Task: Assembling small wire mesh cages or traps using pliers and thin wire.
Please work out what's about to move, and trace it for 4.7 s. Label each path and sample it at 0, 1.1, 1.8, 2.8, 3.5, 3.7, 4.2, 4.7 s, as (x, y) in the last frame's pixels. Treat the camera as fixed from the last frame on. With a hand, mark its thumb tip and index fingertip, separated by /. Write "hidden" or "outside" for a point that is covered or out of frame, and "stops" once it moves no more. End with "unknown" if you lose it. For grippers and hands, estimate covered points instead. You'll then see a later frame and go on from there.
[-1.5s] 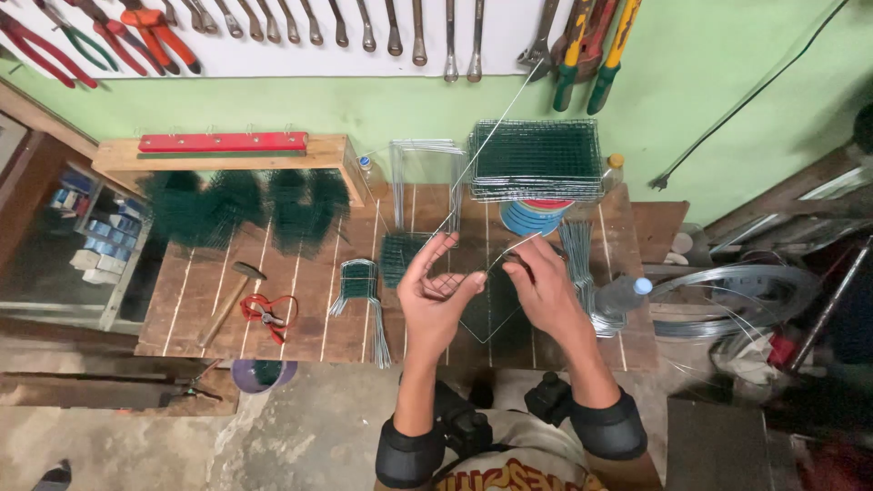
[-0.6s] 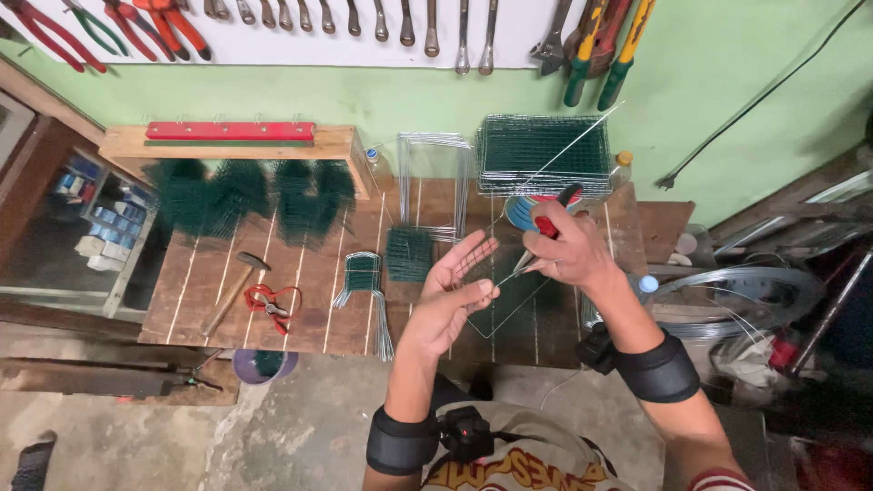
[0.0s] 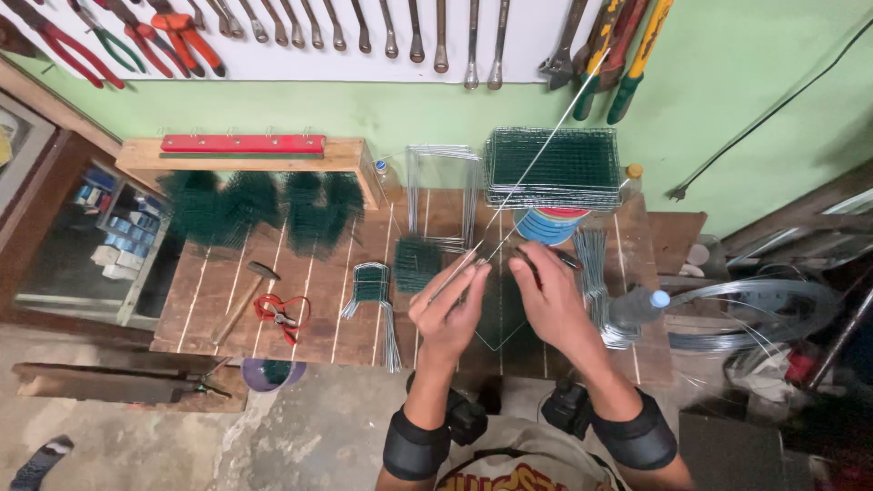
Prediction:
red and black needle-nose pliers: (525, 263) (522, 265) (520, 269) (549, 257) (549, 260) (553, 257) (544, 262) (538, 261)
bent silver wire frame: (484, 232) (479, 237) (466, 238) (484, 243) (493, 245) (496, 243) (495, 240) (453, 213)
small green wire mesh piece: (457, 277) (451, 281) (452, 278) (461, 280) (466, 280) (467, 276) (466, 275) (437, 257)
left hand: (485, 269)/(470, 262) (485, 274)/(461, 267) (477, 286)/(445, 263) (486, 306)/(462, 257) (490, 301)/(469, 259) (494, 299)/(479, 257) (491, 294)/(475, 253) (465, 267)/(435, 232)
right hand: (514, 260)/(519, 252) (509, 261)/(511, 258) (514, 271)/(519, 263) (530, 300)/(536, 263) (542, 294)/(539, 263) (543, 293)/(543, 260) (533, 290)/(533, 261) (511, 245)/(511, 234)

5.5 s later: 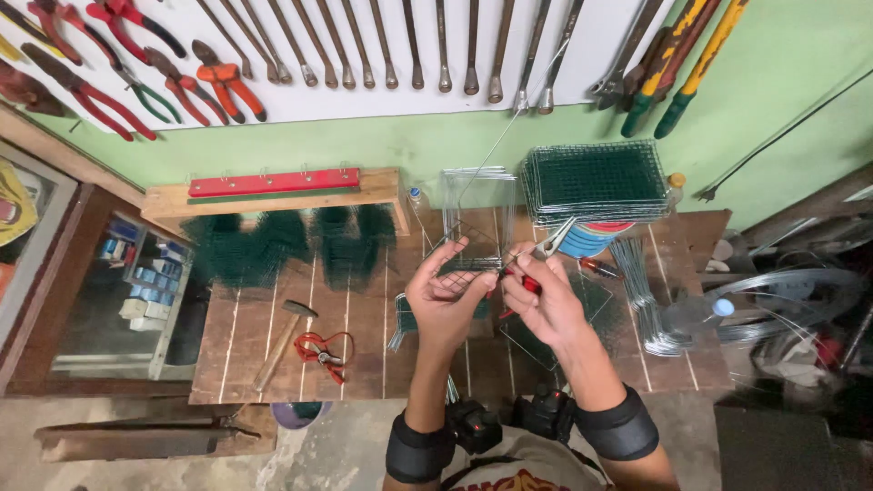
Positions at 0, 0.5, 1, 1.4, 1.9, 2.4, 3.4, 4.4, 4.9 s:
red and black needle-nose pliers: (537, 265) (512, 272) (513, 270) (512, 269) (511, 269) (515, 269) (518, 269) (589, 271) (630, 276)
bent silver wire frame: (477, 232) (455, 232) (451, 233) (451, 232) (452, 234) (456, 235) (463, 233) (542, 238) (567, 278)
small green wire mesh piece: (467, 261) (444, 258) (442, 258) (442, 257) (443, 259) (446, 258) (445, 258) (504, 267) (531, 275)
left hand: (485, 279)/(456, 242) (461, 280)/(429, 236) (460, 279)/(431, 236) (458, 278)/(433, 237) (459, 278)/(432, 235) (464, 281)/(439, 233) (466, 278)/(423, 229) (526, 285)/(505, 234) (535, 275)/(527, 247)
right hand: (525, 259)/(521, 256) (497, 264)/(490, 262) (497, 262)/(491, 264) (497, 263)/(494, 264) (495, 263)/(490, 263) (499, 266)/(494, 265) (492, 259)/(486, 258) (564, 261)/(566, 268) (607, 269)/(611, 274)

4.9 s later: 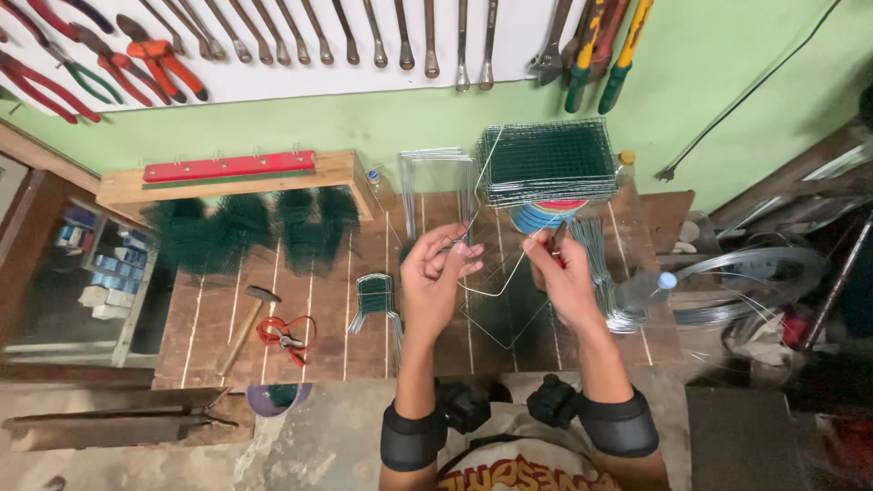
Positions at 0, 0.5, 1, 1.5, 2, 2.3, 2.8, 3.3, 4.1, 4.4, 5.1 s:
red and black needle-nose pliers: (554, 248) (573, 231) (576, 240) (571, 232) (564, 229) (558, 221) (548, 211) (522, 222) (503, 249) (495, 246) (481, 259)
bent silver wire frame: (494, 252) (514, 260) (501, 253) (498, 249) (488, 246) (485, 240) (470, 225) (446, 227) (425, 225) (417, 223) (407, 223)
small green wire mesh piece: (460, 250) (489, 261) (495, 266) (500, 266) (490, 263) (484, 256) (472, 239) (447, 234) (431, 226) (422, 221) (412, 217)
left hand: (462, 249)/(457, 223) (497, 282)/(477, 243) (511, 270)/(505, 254) (519, 270)/(514, 250) (513, 270)/(504, 248) (500, 267)/(498, 265) (490, 248)/(491, 245) (465, 251)/(467, 241) (445, 247)/(439, 221) (438, 245)/(429, 218) (426, 244)/(417, 220)
right hand: (532, 243)/(537, 247) (549, 228)/(543, 233) (553, 234)/(546, 223) (549, 228)/(543, 221) (537, 226)/(535, 224) (534, 222)/(531, 223) (528, 205)/(524, 207) (503, 207)/(502, 211) (474, 242)/(477, 236) (467, 237)/(464, 232) (447, 255)/(447, 238)

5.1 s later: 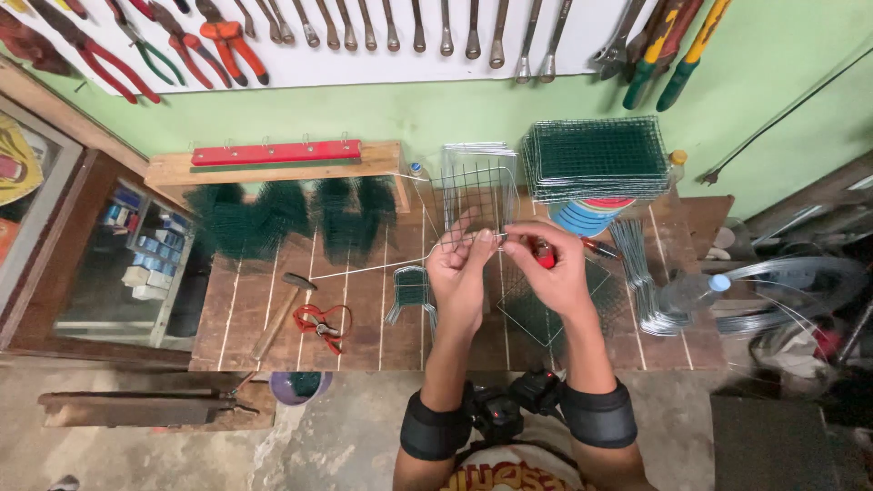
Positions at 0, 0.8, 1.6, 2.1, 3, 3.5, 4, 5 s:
red and black needle-nose pliers: (543, 252) (547, 237) (537, 244) (529, 243) (511, 245) (508, 246) (515, 248) (521, 247)
bent silver wire frame: (467, 213) (465, 213) (461, 216) (457, 218) (456, 227) stops
right hand: (507, 247)/(508, 230) (525, 252)/(513, 233) (509, 240)/(508, 242) (500, 238)/(503, 239) (513, 244)/(510, 245) (508, 247)/(509, 252) (512, 244)/(512, 244) (512, 242)/(517, 244)

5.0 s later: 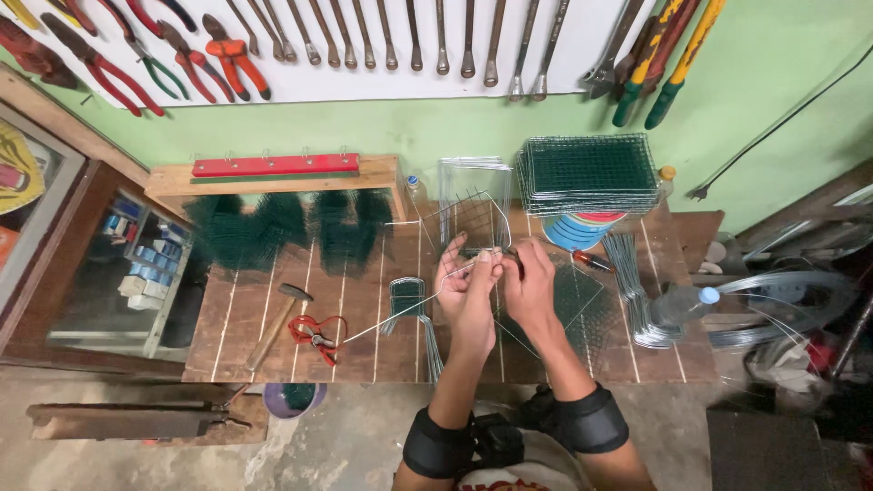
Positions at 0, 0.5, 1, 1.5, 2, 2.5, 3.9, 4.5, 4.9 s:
red and black needle-nose pliers: (514, 259) (537, 239) (534, 256) (511, 298) (508, 300) (514, 300) (519, 272) (533, 267) (534, 267)
bent silver wire frame: (457, 241) (457, 244) (460, 238) (450, 259) (457, 265) (465, 270) (448, 268) (449, 256) (450, 251)
small green wire mesh piece: (464, 232) (473, 239) (473, 228) (476, 242) (478, 254) (483, 257) (465, 251) (467, 245) (463, 239)
left hand: (484, 255)/(465, 235) (492, 258)/(478, 234) (484, 257)/(473, 234) (489, 260)/(479, 244) (494, 260)/(488, 250) (497, 261)/(491, 257) (483, 260)/(474, 253) (482, 260)/(472, 247) (480, 259)/(467, 244)
right hand: (505, 254)/(510, 256) (511, 257)/(529, 232) (515, 259)/(531, 246) (515, 267)/(501, 295) (514, 263)/(497, 293) (521, 263)/(501, 297) (500, 274)/(492, 277) (503, 260)/(497, 259) (503, 262)/(499, 262)

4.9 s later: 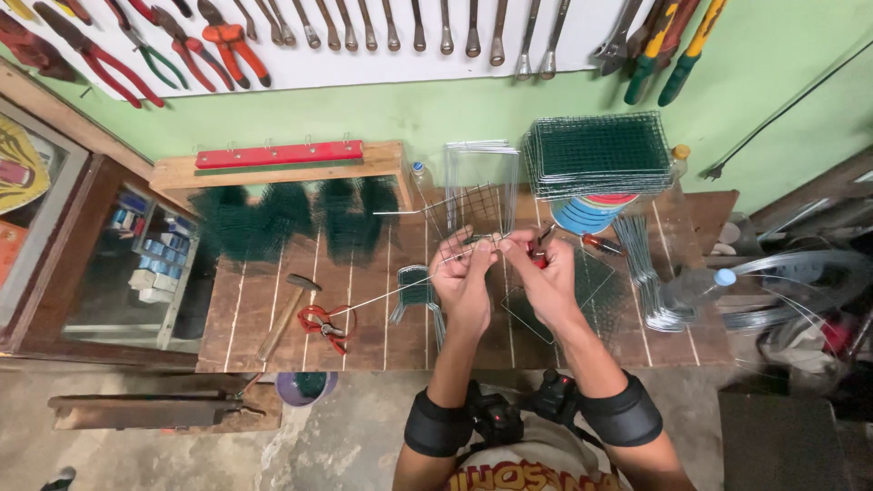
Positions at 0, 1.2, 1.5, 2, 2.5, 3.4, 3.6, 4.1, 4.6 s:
red and black needle-nose pliers: (539, 251) (500, 247) (501, 246) (510, 251) (528, 237) (542, 235) (548, 233) (550, 228) (565, 224)
bent silver wire frame: (453, 236) (451, 242) (450, 241) (455, 226) (464, 224) (475, 219) (477, 222) (478, 223) (487, 227)
small green wire mesh piece: (467, 224) (468, 230) (466, 229) (462, 217) (466, 212) (478, 210) (481, 211) (481, 212) (489, 219)
left hand: (484, 244)/(470, 229) (479, 246)/(466, 234) (481, 245)/(466, 238) (478, 244)/(467, 226) (481, 244)/(476, 220) (488, 246)/(485, 222) (488, 246)/(486, 225) (489, 246)/(487, 226) (497, 253)/(498, 233)
right hand: (507, 246)/(503, 247) (497, 249)/(495, 251) (502, 248)/(492, 252) (508, 250)/(508, 252) (505, 247)/(524, 234) (515, 247)/(537, 238) (516, 252)/(543, 236) (514, 258)/(544, 237) (528, 265)/(562, 230)

